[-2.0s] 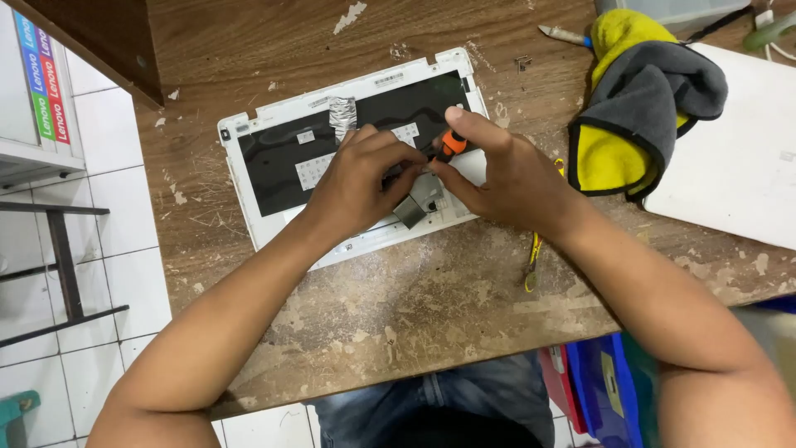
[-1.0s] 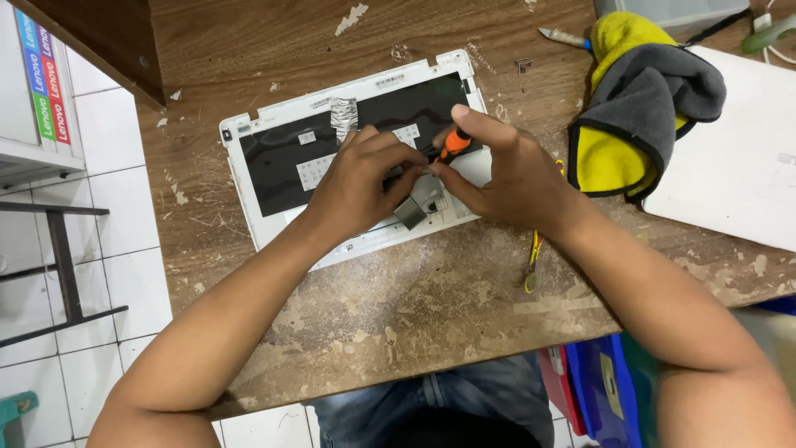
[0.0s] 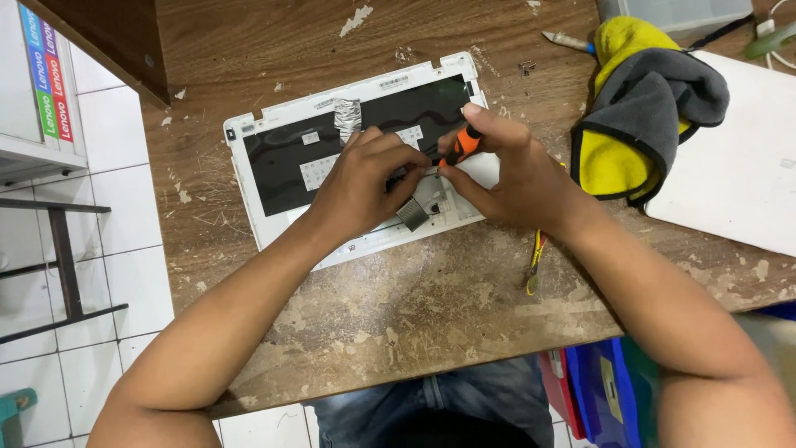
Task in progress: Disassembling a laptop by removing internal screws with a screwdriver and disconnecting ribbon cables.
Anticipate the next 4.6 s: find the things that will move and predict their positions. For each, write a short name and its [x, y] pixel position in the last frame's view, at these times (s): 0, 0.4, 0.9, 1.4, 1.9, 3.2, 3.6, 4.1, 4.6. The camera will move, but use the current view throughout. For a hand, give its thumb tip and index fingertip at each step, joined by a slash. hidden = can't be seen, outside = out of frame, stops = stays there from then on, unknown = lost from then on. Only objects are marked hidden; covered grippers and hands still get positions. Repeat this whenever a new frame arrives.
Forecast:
orange and black screwdriver: [464, 143] [454, 150] [452, 152] [450, 157] [450, 154] [500, 98] [510, 96] [489, 114] [488, 116]
left hand: [419, 173]/[423, 169] [420, 175]/[426, 168] [421, 175]/[425, 169] [419, 175]/[421, 173] [421, 177]/[424, 172] [431, 187]/[436, 174] [440, 194]/[440, 174] [444, 200]/[436, 182] [439, 192]/[436, 182]
right hand: [446, 168]/[465, 108] [447, 172]/[455, 118] [442, 176]/[450, 124] [443, 177]/[443, 126] [445, 174]/[441, 119] [476, 126]/[520, 51] [483, 126]/[550, 35] [464, 146]/[521, 55] [464, 145]/[523, 56]

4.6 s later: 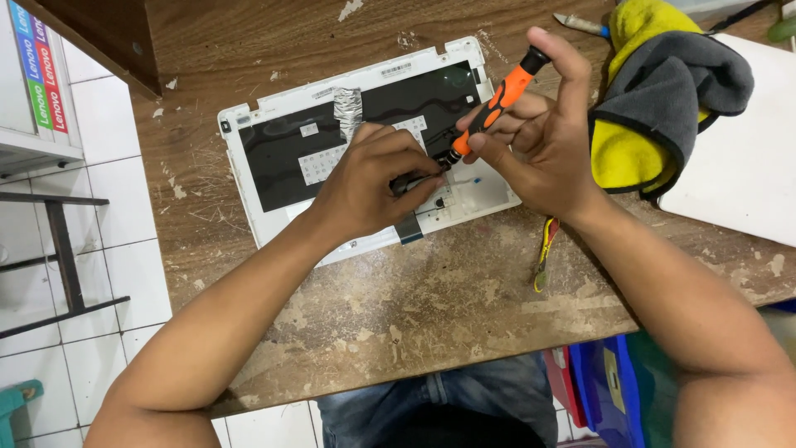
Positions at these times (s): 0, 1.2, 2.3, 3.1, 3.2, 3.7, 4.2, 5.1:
orange and black screwdriver: [496, 106] [492, 114] [468, 150] [475, 143] [478, 142] [482, 139] [502, 122] [499, 128]
left hand: [444, 187]/[441, 176] [443, 187]/[439, 181] [439, 186]/[427, 187] [439, 183]/[433, 180] [439, 183]/[433, 182] [440, 188]/[433, 184] [442, 183]/[433, 181] [442, 183]/[425, 186]
right hand: [471, 137]/[535, 40] [469, 146]/[532, 51] [456, 176]/[487, 124] [457, 167]/[501, 113] [455, 166]/[505, 109] [453, 162]/[514, 99] [464, 152]/[545, 72] [463, 160]/[543, 81]

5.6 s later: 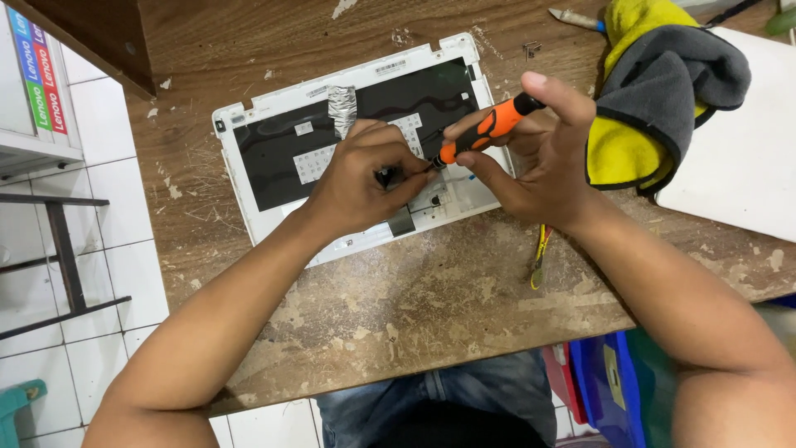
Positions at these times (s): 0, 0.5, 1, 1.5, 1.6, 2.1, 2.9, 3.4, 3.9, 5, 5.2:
orange and black screwdriver: [484, 129] [463, 131] [330, 169] [318, 184] [321, 182] [325, 180] [326, 182] [304, 189] [304, 176] [298, 190] [299, 178]
left hand: [436, 178]/[421, 178] [383, 150]/[398, 150] [250, 153]/[267, 146] [257, 176]/[268, 168] [264, 177]/[272, 172] [282, 176]/[281, 170] [315, 207]/[251, 155] [313, 193]/[273, 153] [309, 183]/[270, 139] [315, 178]/[276, 156] [313, 182]/[270, 139]
right hand: [461, 158]/[527, 87] [439, 161]/[496, 84] [335, 198]/[321, 130] [328, 199]/[306, 160] [331, 198]/[308, 162] [335, 195]/[311, 164] [340, 197]/[304, 166] [334, 203]/[288, 183] [322, 199]/[284, 178] [330, 216]/[279, 181] [321, 205]/[289, 171]

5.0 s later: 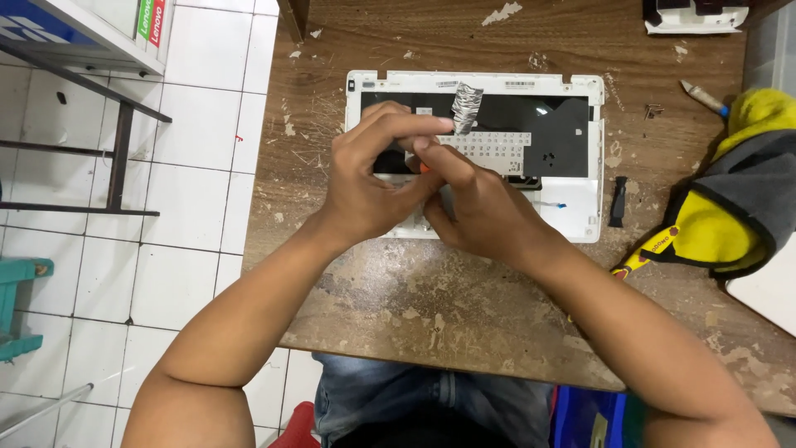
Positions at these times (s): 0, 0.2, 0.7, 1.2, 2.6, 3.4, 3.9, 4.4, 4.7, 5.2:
orange and black screwdriver: [424, 164] [432, 154] [434, 157] [426, 165] [432, 156] [494, 107] [469, 125] [449, 147] [447, 149] [443, 157]
left hand: [449, 159]/[443, 128] [448, 162]/[447, 111] [446, 153]/[449, 123] [439, 169]/[449, 137] [456, 158]/[447, 122] [440, 143]/[444, 137] [439, 181]/[435, 161] [428, 172]/[428, 165] [416, 178]/[427, 169] [415, 182]/[424, 171]
right hand: [432, 198]/[425, 151] [432, 185]/[436, 145] [432, 187]/[428, 134] [421, 184]/[416, 138] [431, 184]/[432, 148] [461, 145]/[517, 55] [443, 164]/[479, 78] [434, 180]/[454, 121] [437, 174]/[450, 111] [441, 176]/[434, 124]

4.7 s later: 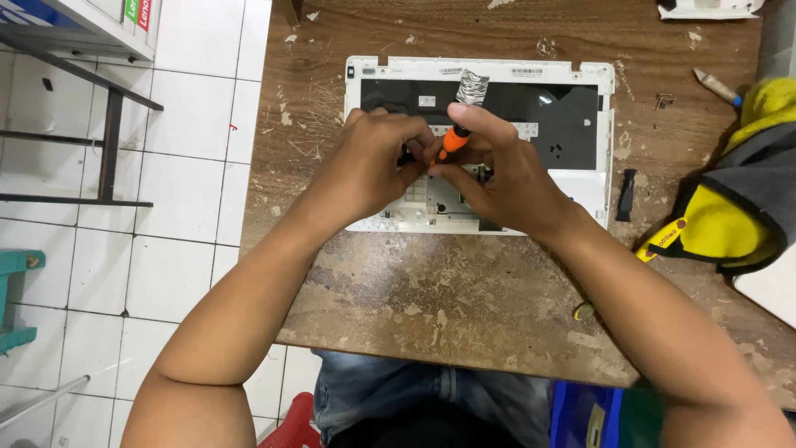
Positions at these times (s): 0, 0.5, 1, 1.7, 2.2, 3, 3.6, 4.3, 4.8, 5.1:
orange and black screwdriver: [453, 141] [448, 150] [438, 157] [507, 94] [530, 73] [504, 106] [530, 100] [521, 109] stops
strip of silver foil tape: [471, 90] [471, 90] [471, 90] [471, 90] [471, 90] [473, 146] [470, 128] [472, 133] [479, 141] [476, 149]
left hand: [419, 171]/[431, 161] [418, 175]/[427, 164] [419, 175]/[427, 167] [437, 165]/[447, 141] [459, 182]/[472, 123] [456, 170]/[462, 157] [443, 140]/[449, 136] [462, 147]/[449, 144] [463, 163]/[463, 163] [462, 174]/[464, 170]
right hand: [441, 168]/[456, 101] [446, 169]/[440, 115] [440, 176]/[429, 131] [463, 139]/[533, 50] [498, 89]/[563, 13] [484, 131]/[505, 52] [482, 123]/[500, 72] [474, 138]/[488, 84] [478, 121]/[495, 79] [485, 142]/[494, 84]

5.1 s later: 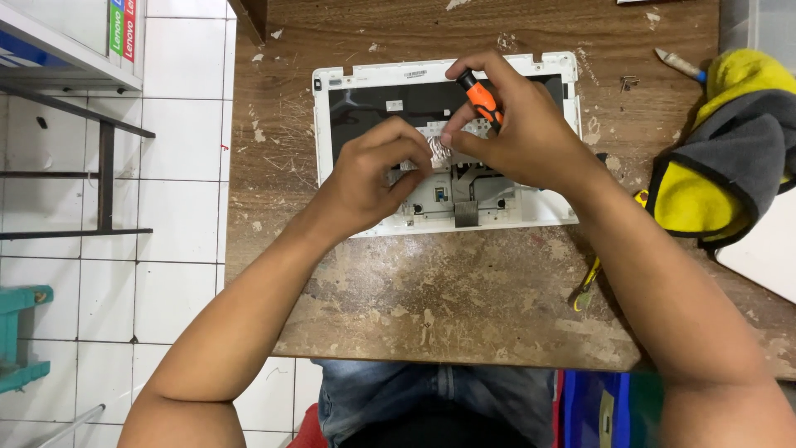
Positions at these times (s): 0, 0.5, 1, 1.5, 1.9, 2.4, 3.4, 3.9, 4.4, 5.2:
orange and black screwdriver: [481, 101] [466, 122] [462, 124] [465, 125] [466, 126] [464, 126] [462, 129] [468, 125] [462, 127] [466, 142]
strip of silver foil tape: [438, 148] [427, 165] [433, 173] [436, 177] [436, 180] [435, 181] [435, 184] [436, 181] stops
left hand: [431, 173]/[430, 170] [421, 162]/[423, 145] [435, 177]/[435, 159] [435, 193]/[436, 167] [435, 197]/[443, 171] [435, 198]/[441, 175] [441, 213]/[437, 183] [444, 209]/[442, 180] [440, 206]/[440, 178] [424, 199]/[437, 193]
right hand: [448, 140]/[450, 83] [437, 174]/[429, 114] [452, 165]/[428, 116] [459, 172]/[432, 122] [464, 175]/[433, 125] [459, 172]/[432, 123] [461, 171]/[432, 124] [465, 163]/[436, 120] [452, 177]/[432, 122] [473, 205]/[439, 139]

